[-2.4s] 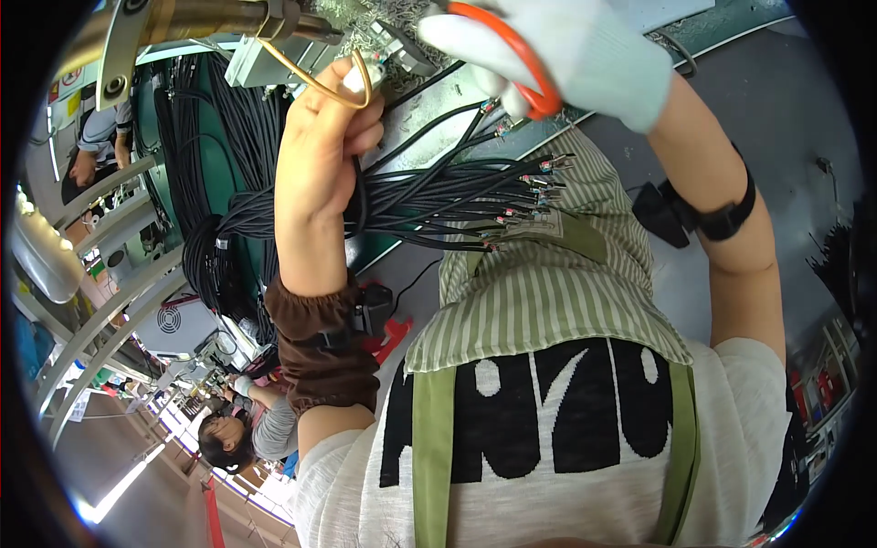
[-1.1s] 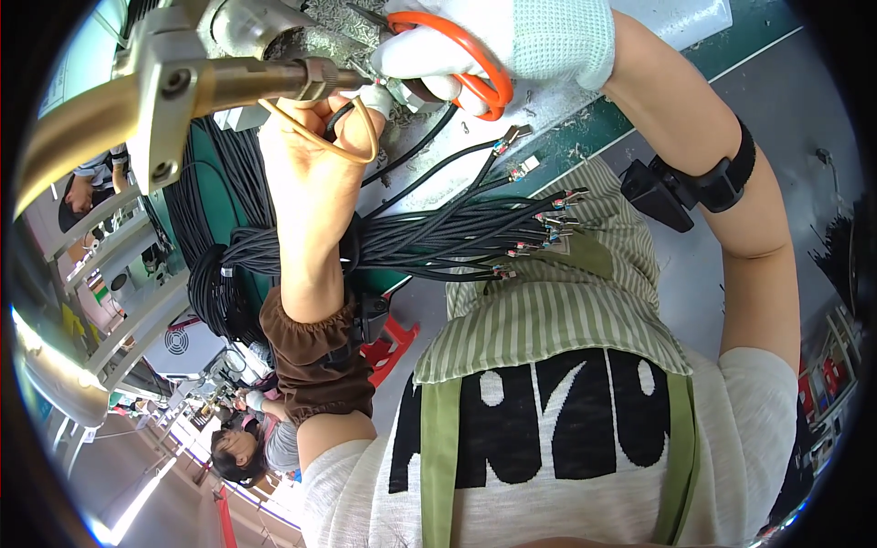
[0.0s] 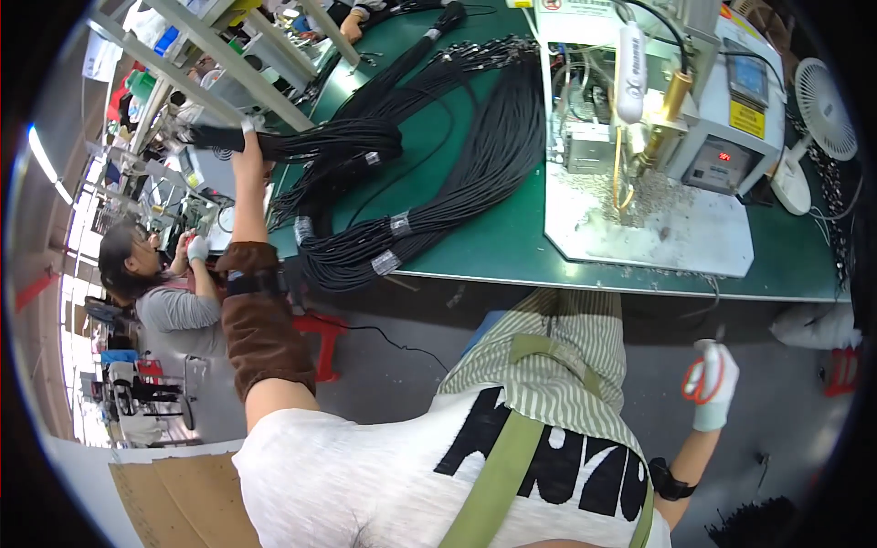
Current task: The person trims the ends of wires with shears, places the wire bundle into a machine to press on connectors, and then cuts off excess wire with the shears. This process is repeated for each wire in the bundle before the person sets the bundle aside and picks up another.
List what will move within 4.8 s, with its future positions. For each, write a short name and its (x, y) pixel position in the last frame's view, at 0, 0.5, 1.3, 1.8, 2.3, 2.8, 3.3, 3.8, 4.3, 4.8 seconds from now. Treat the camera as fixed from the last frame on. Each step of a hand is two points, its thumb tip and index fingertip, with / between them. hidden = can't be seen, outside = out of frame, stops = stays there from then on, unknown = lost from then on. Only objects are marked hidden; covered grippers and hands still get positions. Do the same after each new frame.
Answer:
orange-handled shears: (707, 370) hidden hidden (774, 381) (711, 362) (552, 265) (474, 160) (490, 183) (492, 165) (757, 325)
black wire bundle with connectors: (336, 141) (428, 134) stops
black wire bundle with connectors: (459, 189) (459, 189) (459, 189) (459, 189) (504, 163) (489, 182) (416, 193) (338, 213) (333, 260) (487, 245)
left hand: (252, 128)/(264, 141) (423, 385)/(421, 392) (485, 371)/(494, 362) (425, 220)/(412, 173) (542, 157)/(529, 165) (458, 137)/(471, 139) (350, 105)/(380, 107) (175, 235)/(191, 199) (163, 407)/(148, 397) (565, 348)/(589, 322)
right hand: (712, 343)/(700, 349) (589, 399)/(581, 405) (672, 387)/(672, 388) (774, 362)/(771, 368) (703, 344)/(703, 328) (525, 251)/(516, 223) (462, 128)/(450, 126) (487, 158)/(481, 170) (485, 150)/(487, 158) (786, 292)/(777, 252)

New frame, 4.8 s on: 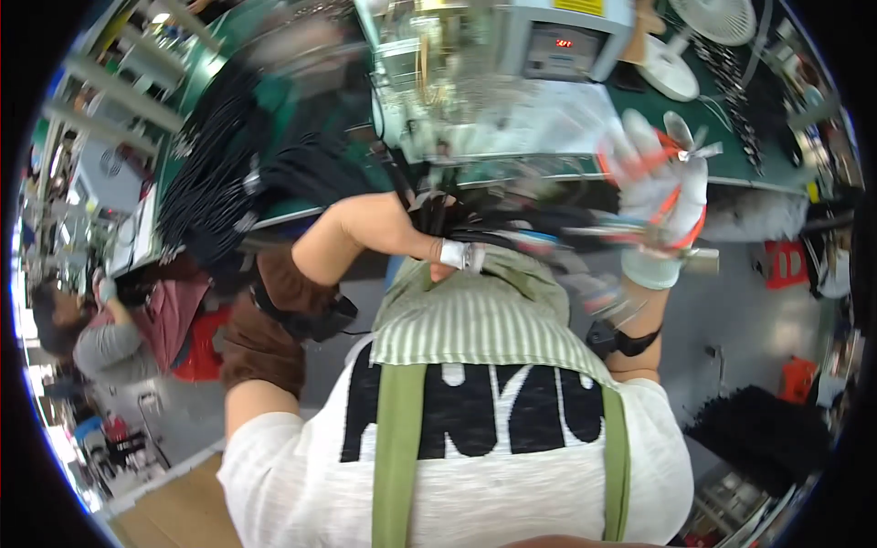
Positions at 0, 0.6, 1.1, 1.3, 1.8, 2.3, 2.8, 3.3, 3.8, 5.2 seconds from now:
orange-handled shears: (660, 185) (592, 198) (476, 197) (539, 121) (511, 163) (537, 149) (517, 150) (519, 157) (521, 173) (483, 90)
black wire bundle with connectors: (349, 181) (514, 178) (397, 142) (376, 129) (368, 126) (425, 96) (403, 87) (408, 96) (431, 86) (439, 121)
left hand: (459, 261)/(472, 226) (558, 241)/(576, 239) (495, 218)/(494, 216) (455, 154)/(467, 157) (464, 147)/(468, 155) (492, 166)/(491, 139) (477, 137)/(482, 122) (483, 135)/(476, 124) (484, 137)/(479, 119) (441, 83)/(435, 90)
right hand: (683, 145)/(661, 111) (588, 198)/(582, 171) (463, 181)/(449, 155) (498, 117)/(499, 101) (481, 149)/(484, 162) (520, 130)/(521, 157) (504, 133)/(504, 129) (520, 142)/(524, 131) (507, 159)/(513, 158) (463, 76)/(471, 87)

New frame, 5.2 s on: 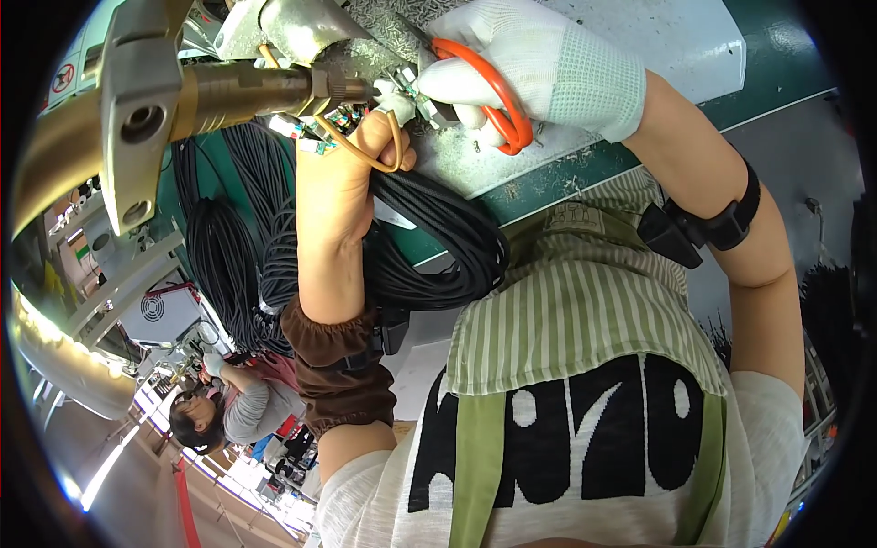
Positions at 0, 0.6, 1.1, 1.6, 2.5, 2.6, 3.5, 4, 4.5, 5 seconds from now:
orange-handled shears: (473, 85) (469, 84) (464, 73) (477, 74) (651, 146) (616, 181) (627, 234) (596, 255) (627, 248) (581, 262)
black wire bundle with connectors: (432, 226) (442, 220) (448, 220) (449, 209) (332, 283) (342, 287) (401, 296) (356, 307) (362, 295) (350, 308)
left hand: (388, 102)/(388, 111) (393, 113)/(386, 119) (376, 106)/(386, 107) (391, 98)/(386, 99) (426, 224)/(437, 212) (458, 235)/(464, 220) (545, 250)/(548, 219) (506, 237)/(492, 219) (518, 218)/(484, 191) (508, 230)/(461, 185)
right hand: (415, 83)/(446, 92) (429, 91)/(456, 110) (423, 84)/(441, 94) (428, 78)/(453, 93) (612, 123)/(627, 100) (581, 163)/(592, 130) (582, 233)/(589, 235) (585, 212)/(587, 184) (619, 219)/(620, 194) (549, 244)/(555, 218)

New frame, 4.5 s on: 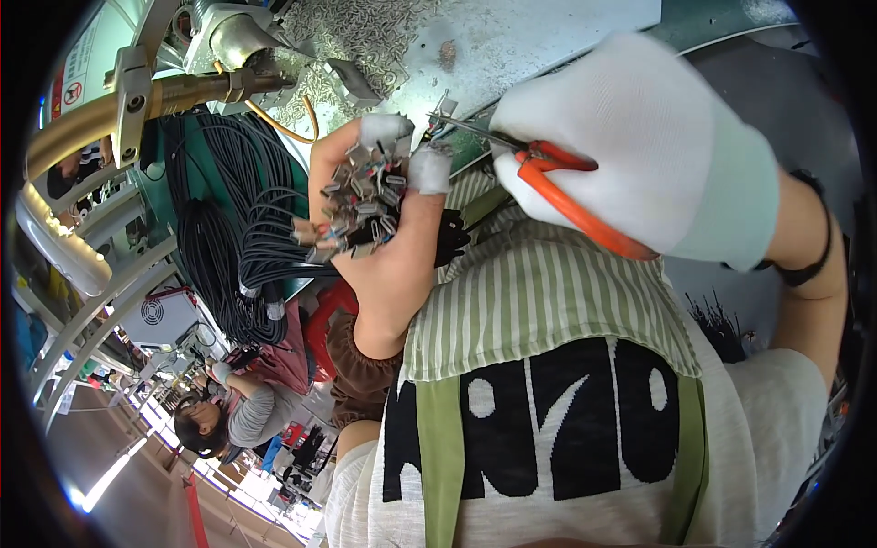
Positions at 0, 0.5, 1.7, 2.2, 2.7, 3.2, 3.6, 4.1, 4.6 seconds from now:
orange-handled shears: (551, 178) (503, 200) (398, 64) (388, 66) (385, 68) (544, 59) (477, 171) (511, 253) (514, 246)
black wire bundle with connectors: (290, 244) (276, 253) (380, 203) (380, 195) (382, 192) (380, 215) (262, 266) (263, 279) hidden
left hand: (439, 166)/(399, 141) (423, 174)/(372, 136) (310, 104)/(325, 103) (332, 94)/(317, 105) (328, 99)/(325, 107) (281, 145)/(297, 135) (375, 216)/(386, 194) (373, 218)/(374, 181) unknown
right hand: (536, 148)/(531, 121) (464, 183)/(468, 157) (350, 72)/(394, 68) (332, 73)/(376, 78) (332, 76)/(383, 70) (478, 44)/(480, 51) (443, 183)/(439, 170) (482, 262)/(487, 252) (490, 248)/(496, 240)

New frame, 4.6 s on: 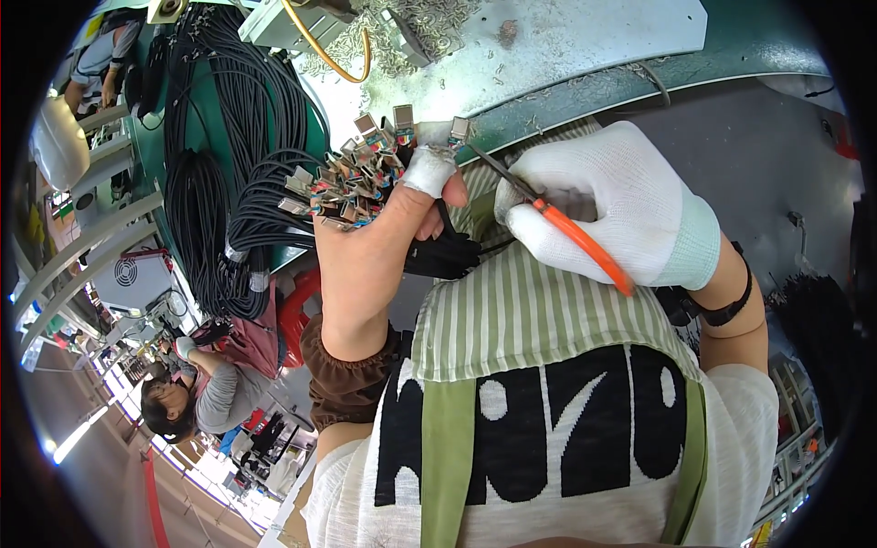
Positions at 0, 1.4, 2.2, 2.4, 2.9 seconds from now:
orange-handled shears: (555, 219) (560, 213) (552, 148) (582, 143) (597, 202)
black wire bundle with connectors: hidden (281, 210) (306, 204) (295, 204) (298, 215)
right hand: (533, 217)/(536, 212) (533, 208)/(547, 208) (504, 147)/(496, 104) (527, 141)/(511, 93) (585, 186)/(588, 175)

